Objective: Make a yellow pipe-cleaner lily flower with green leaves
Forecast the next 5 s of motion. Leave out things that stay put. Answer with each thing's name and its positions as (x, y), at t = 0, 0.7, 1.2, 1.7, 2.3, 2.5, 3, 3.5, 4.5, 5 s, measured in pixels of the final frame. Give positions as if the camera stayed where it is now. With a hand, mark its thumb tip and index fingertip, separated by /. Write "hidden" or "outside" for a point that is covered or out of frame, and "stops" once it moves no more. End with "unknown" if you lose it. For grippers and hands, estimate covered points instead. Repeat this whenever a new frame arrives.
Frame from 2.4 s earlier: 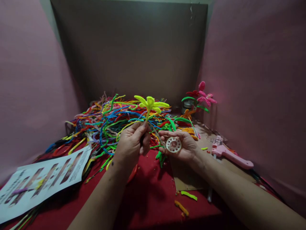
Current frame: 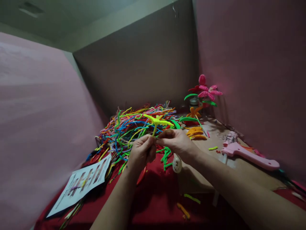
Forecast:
yellow pipe-cleaner lily: (157, 121) (151, 125) (139, 132) (148, 133) (151, 132) (155, 133) (154, 135) (155, 138) (157, 135) (151, 137)
small clear tape roll: (177, 164) (173, 164) (165, 170) (169, 169) (170, 168) (171, 168) (169, 169) (169, 169) (171, 168) (168, 171)
scissors with red and yellow handles: (142, 174) (142, 174) (142, 174) (142, 174) (138, 171) (132, 180) (130, 192) (135, 184) (124, 180) (131, 175)
left hand: (152, 137)/(154, 146) (153, 140)/(155, 148) (146, 145)/(150, 152) (145, 146)/(148, 151) (133, 173)/(137, 168) (132, 181)/(134, 173) (135, 201)/(136, 205) (140, 192)/(140, 194) (133, 180)/(133, 180) (148, 156)/(150, 153)
right hand: (156, 143)/(158, 141) (154, 142)/(159, 146) (149, 145)/(151, 146) (154, 144)/(160, 146) (161, 142)/(164, 145) (162, 142)/(165, 144) (158, 142)/(161, 144) (157, 146)/(162, 146) (160, 143)/(164, 146) (155, 143)/(159, 144)

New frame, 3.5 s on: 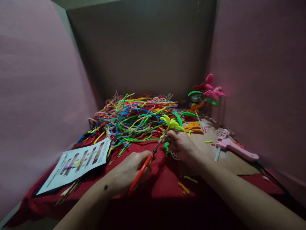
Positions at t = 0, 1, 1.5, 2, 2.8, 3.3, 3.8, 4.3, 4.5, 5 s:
small clear tape roll: (175, 154) (177, 153) (176, 155) (177, 154) (176, 155) (186, 150) (177, 157) (162, 160) (165, 155) (171, 160)
scissors with red and yellow handles: (146, 164) (134, 160) (136, 157) (138, 155) (148, 167) (155, 162) (141, 160) (128, 157) stops
left hand: (150, 171)/(149, 173) (141, 161)/(139, 162) (156, 141)/(156, 139) (136, 153)/(137, 153) (149, 165)/(152, 162) (152, 158)/(157, 150) (150, 152)/(150, 142) (166, 139)/(168, 145) (166, 140)/(167, 141) (161, 142)/(162, 143)
right hand: (166, 133)/(169, 134) (168, 130)/(171, 133) (166, 130)/(168, 132) (168, 130)/(170, 134) (178, 125)/(175, 128) (180, 116)/(174, 119) (170, 119)/(162, 125) (172, 133)/(167, 127) (167, 157)/(167, 143) (170, 158)/(168, 145)

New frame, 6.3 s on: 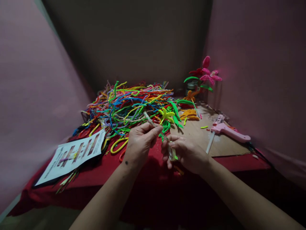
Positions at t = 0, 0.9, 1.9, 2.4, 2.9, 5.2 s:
small clear tape roll: (172, 152) (174, 145) (178, 143) (179, 144) (178, 148) (181, 130)
scissors with red and yellow handles: (121, 145) (121, 145) (126, 149) (125, 165) (142, 142) (129, 144)
left hand: (163, 127)/(162, 131) (158, 185)/(155, 199) (120, 156)/(122, 150) (138, 169)/(136, 170) (155, 147)/(146, 130) (130, 144)/(128, 143)
right hand: (169, 146)/(165, 146) (172, 133)/(168, 138) (170, 139)/(165, 144) (168, 137)/(165, 142) (167, 139)/(166, 150) (171, 124)/(173, 127)

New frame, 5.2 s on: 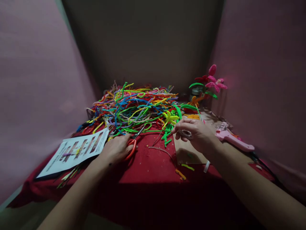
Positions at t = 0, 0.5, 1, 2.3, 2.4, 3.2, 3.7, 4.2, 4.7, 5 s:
yellow pipe-cleaner lily: (170, 118) (170, 118) (170, 115) (174, 111) (173, 111) (179, 109) (177, 112) (180, 110) (177, 109) (179, 110)
small clear tape roll: (186, 134) (178, 127) hidden hidden hidden hidden hidden hidden hidden hidden
left hand: (133, 144)/(131, 143) (156, 147)/(156, 154) unknown
right hand: (176, 127)/(178, 131) (172, 117)/(173, 121) (172, 121)/(173, 126) (171, 122)/(171, 124) (170, 122)/(171, 125) (171, 121)/(172, 124) (170, 123)/(167, 122) (171, 120)/(172, 122) (170, 124)/(169, 121) (171, 123)/(172, 122)

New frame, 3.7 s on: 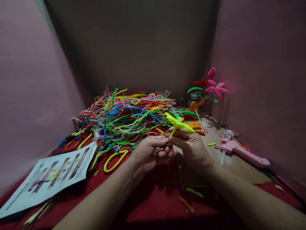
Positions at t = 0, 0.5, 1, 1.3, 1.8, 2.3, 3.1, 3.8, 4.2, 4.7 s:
yellow pipe-cleaner lily: (178, 124) (182, 121) (179, 120) (182, 121) (178, 117) (183, 121) (180, 115) (184, 116) stops
right hand: (170, 138)/(167, 136) (172, 134)/(173, 137) (171, 139)/(169, 135) (172, 138)/(174, 136) (172, 140)/(168, 136) (172, 136)/(173, 137) (174, 135)/(173, 132) (174, 134)/(175, 138) (174, 135)/(174, 138) (172, 137)/(170, 134)

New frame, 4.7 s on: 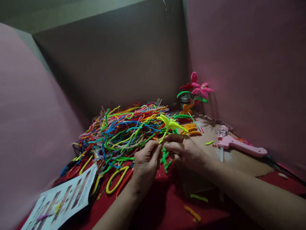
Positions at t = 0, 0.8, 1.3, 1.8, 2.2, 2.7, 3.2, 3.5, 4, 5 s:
left hand: (162, 146)/(163, 152) (161, 145)/(163, 148) (165, 146)/(166, 148) (162, 145)/(160, 143) (164, 146)/(163, 145) (162, 145)/(164, 146) (163, 150)/(162, 143) (161, 149)/(165, 147) (163, 144)/(163, 151) (163, 145)/(162, 151)
right hand: (165, 146)/(163, 142) (165, 142)/(163, 142) (167, 142)/(165, 142) (166, 139)/(166, 145) (164, 142)/(163, 148) stops

